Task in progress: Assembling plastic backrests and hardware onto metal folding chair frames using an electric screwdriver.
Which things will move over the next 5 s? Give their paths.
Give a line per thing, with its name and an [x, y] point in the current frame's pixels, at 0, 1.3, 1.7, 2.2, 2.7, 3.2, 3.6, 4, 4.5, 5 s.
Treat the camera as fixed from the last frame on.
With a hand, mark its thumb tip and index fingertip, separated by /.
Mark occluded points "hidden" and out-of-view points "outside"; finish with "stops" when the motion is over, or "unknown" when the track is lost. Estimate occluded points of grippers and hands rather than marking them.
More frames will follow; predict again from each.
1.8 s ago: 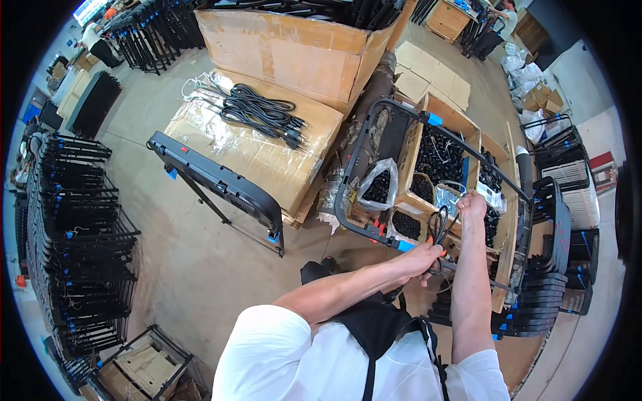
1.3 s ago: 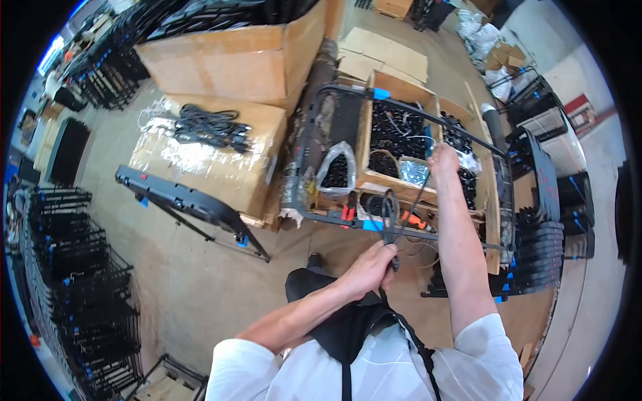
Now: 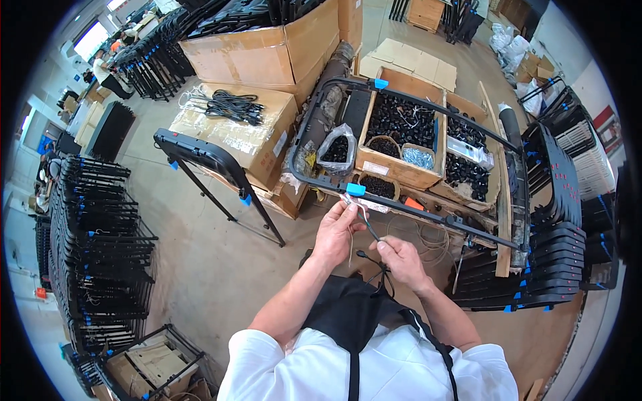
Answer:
black power cord: [373, 236] [322, 224] [320, 216] [309, 218] [307, 219] [310, 219] [309, 208] [311, 223] [320, 193] [318, 176]
left hand: [352, 204]/[357, 205] [317, 206]/[324, 209] [317, 200]/[325, 203] [314, 197]/[319, 201] [312, 199]/[316, 205] [309, 200]/[316, 205] [296, 217]/[292, 216] [307, 237]/[309, 246] [306, 220]/[313, 220] [314, 200]/[321, 204]
right hand: [381, 245]/[374, 248] [319, 229]/[320, 238] [321, 228]/[321, 235] [310, 224]/[308, 233] [307, 227]/[303, 234] [310, 229]/[307, 236] [313, 207]/[306, 215] [324, 180]/[334, 190] [346, 147]/[341, 155] [322, 153]/[327, 165]

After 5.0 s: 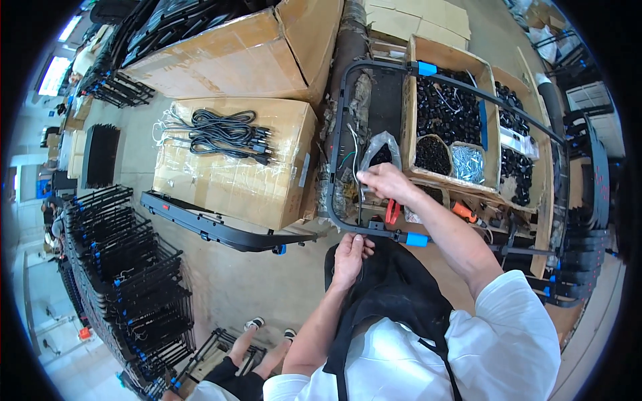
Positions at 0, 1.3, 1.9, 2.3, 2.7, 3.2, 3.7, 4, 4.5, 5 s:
black power cord: [359, 206] [365, 205] [360, 204] [364, 223] [359, 238] [359, 237] [348, 237] stops
small black cord clip: hidden hidden hidden [381, 252] [365, 237] [360, 235] [359, 234] [359, 233] [354, 236] [354, 238]
right hand: [360, 176]/[368, 189] [380, 164]/[385, 165] [360, 222]/[365, 210] [385, 253]/[380, 252] [368, 230]/[365, 231] [367, 231]/[361, 231] [361, 238]/[358, 233] [365, 236]/[364, 228] [361, 240]/[354, 236] [360, 245]/[357, 240]

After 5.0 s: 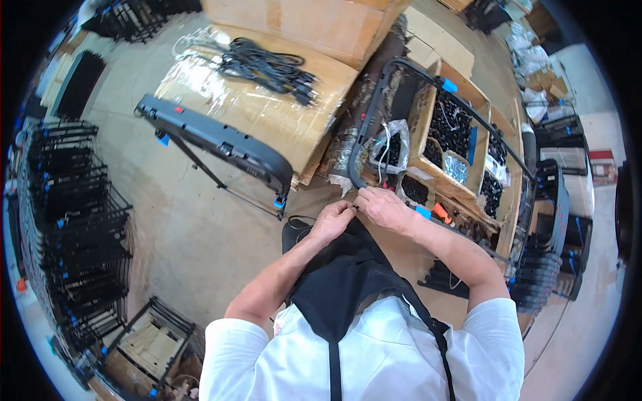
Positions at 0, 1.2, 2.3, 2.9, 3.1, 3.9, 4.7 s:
black power cord: [355, 207] [345, 207] [340, 198] [335, 212] stops
red-handled pliers: [384, 184] [377, 215] [363, 232] [364, 225] [363, 225] [363, 227] [375, 197]
small black cord clip: [355, 207] [348, 209] [355, 207] [367, 200] [369, 202] hidden hidden
left hand: [353, 210]/[354, 213] [347, 211]/[351, 216] [349, 205]/[352, 210] [373, 175]/[361, 166] [378, 178]/[367, 173] [381, 175]/[368, 172] [377, 110]/[370, 106]
right hand: [365, 212]/[363, 207] [366, 220]/[373, 218] [357, 257]/[374, 220] [354, 240]/[369, 217] [352, 234]/[368, 213] [352, 244]/[363, 227] [352, 190]/[357, 192]

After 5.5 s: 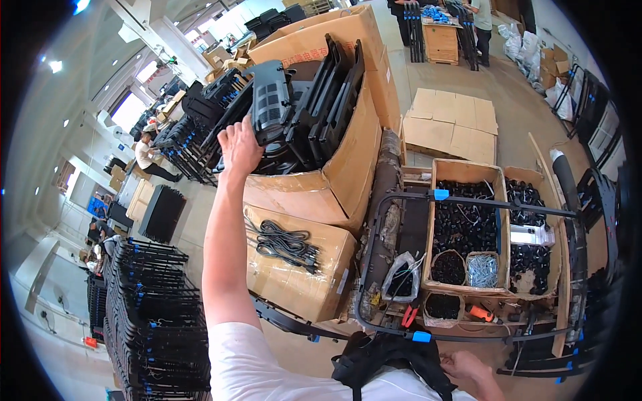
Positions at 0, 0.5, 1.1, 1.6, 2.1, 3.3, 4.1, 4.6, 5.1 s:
black vented plastic cover: [269, 100] [388, 226] [405, 259] [390, 254] [385, 245] stops
orange power screwdriver: [481, 314] [481, 314] [481, 314] [481, 314] [481, 314] [494, 324] [500, 344] [448, 312] [404, 271]
handful of black screws: hidden hidden hidden hidden hidden [435, 312] [441, 313] [404, 311] [393, 288]
left hand: [260, 144]/[248, 116] [296, 234]/[330, 227] [302, 274]/[296, 241] [382, 312]/[387, 295] [430, 316]/[446, 311] [444, 307]/[445, 310] [449, 298]/[453, 302] [400, 292]/[407, 294] [390, 270]/[398, 274]
right hand: [442, 366]/[444, 355] [436, 232]/[454, 143] [409, 253]/[410, 257] [424, 257]/[430, 253] [475, 371]/[469, 372] [491, 320]/[487, 316] [479, 340]/[497, 321] [434, 314]/[444, 289] [407, 280]/[415, 256]

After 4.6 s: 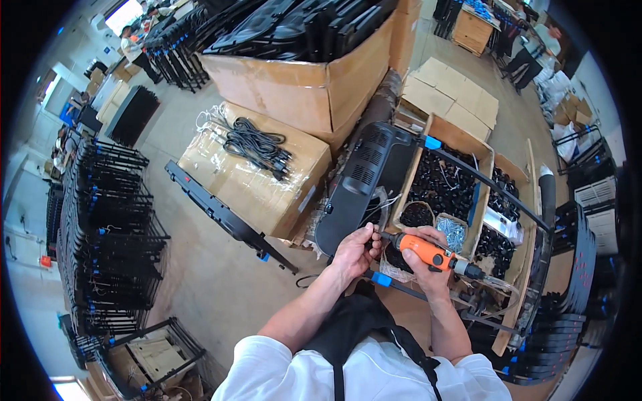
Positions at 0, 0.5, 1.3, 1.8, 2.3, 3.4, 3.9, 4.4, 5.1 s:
orange power screwdriver: [426, 252] [391, 189] [354, 157] [347, 156] [350, 159] [390, 293] [377, 284] [366, 281] [367, 282]
handful of black screws: [368, 245] [362, 217] [359, 210] [361, 215] [362, 213] [356, 291] hidden hidden [340, 285]
left hand: [368, 223]/[375, 228] [363, 196]/[370, 203] [355, 195]/[365, 195] [357, 199]/[367, 198] [360, 199]/[370, 198] [353, 269]/[363, 274] [315, 237]/[311, 226] [313, 248]/[321, 246] [343, 266]/[353, 270]
right hand: [406, 253]/[421, 229] [386, 206]/[399, 183] [352, 174]/[362, 156] [349, 177]/[349, 159] [348, 176]/[349, 160] [380, 298]/[387, 275] [371, 286]/[379, 264] [361, 285]/[364, 268] [364, 288]/[374, 262]

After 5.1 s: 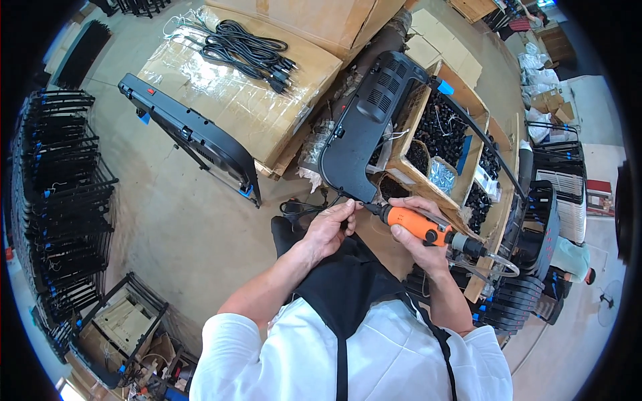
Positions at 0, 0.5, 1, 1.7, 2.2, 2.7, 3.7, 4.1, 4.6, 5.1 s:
orange power screwdriver: [419, 227] [410, 227] [399, 218] [377, 206] [394, 203] [400, 180] [367, 154] [364, 152] [435, 141] [486, 96]
handful of black screws: [345, 224] [345, 221] [347, 221] [338, 225] [329, 212] [335, 183] [326, 192] [323, 196] [367, 150] [432, 124]
left hand: [350, 202]/[360, 207] [344, 196]/[353, 206] [344, 201]/[358, 207] [344, 204]/[352, 211] [336, 187]/[341, 195] [333, 161]/[345, 166] [337, 179]/[349, 181] [325, 174]/[338, 181] [363, 125]/[375, 133] [429, 106]/[437, 111]
right hand: [394, 230]/[406, 202] [386, 232]/[398, 204] [374, 220]/[384, 193] [357, 209]/[359, 190] [367, 207]/[375, 178] [373, 184]/[383, 155] [343, 158]/[348, 143] [341, 156]/[345, 137] [409, 145]/[420, 116] [470, 91]/[475, 79]

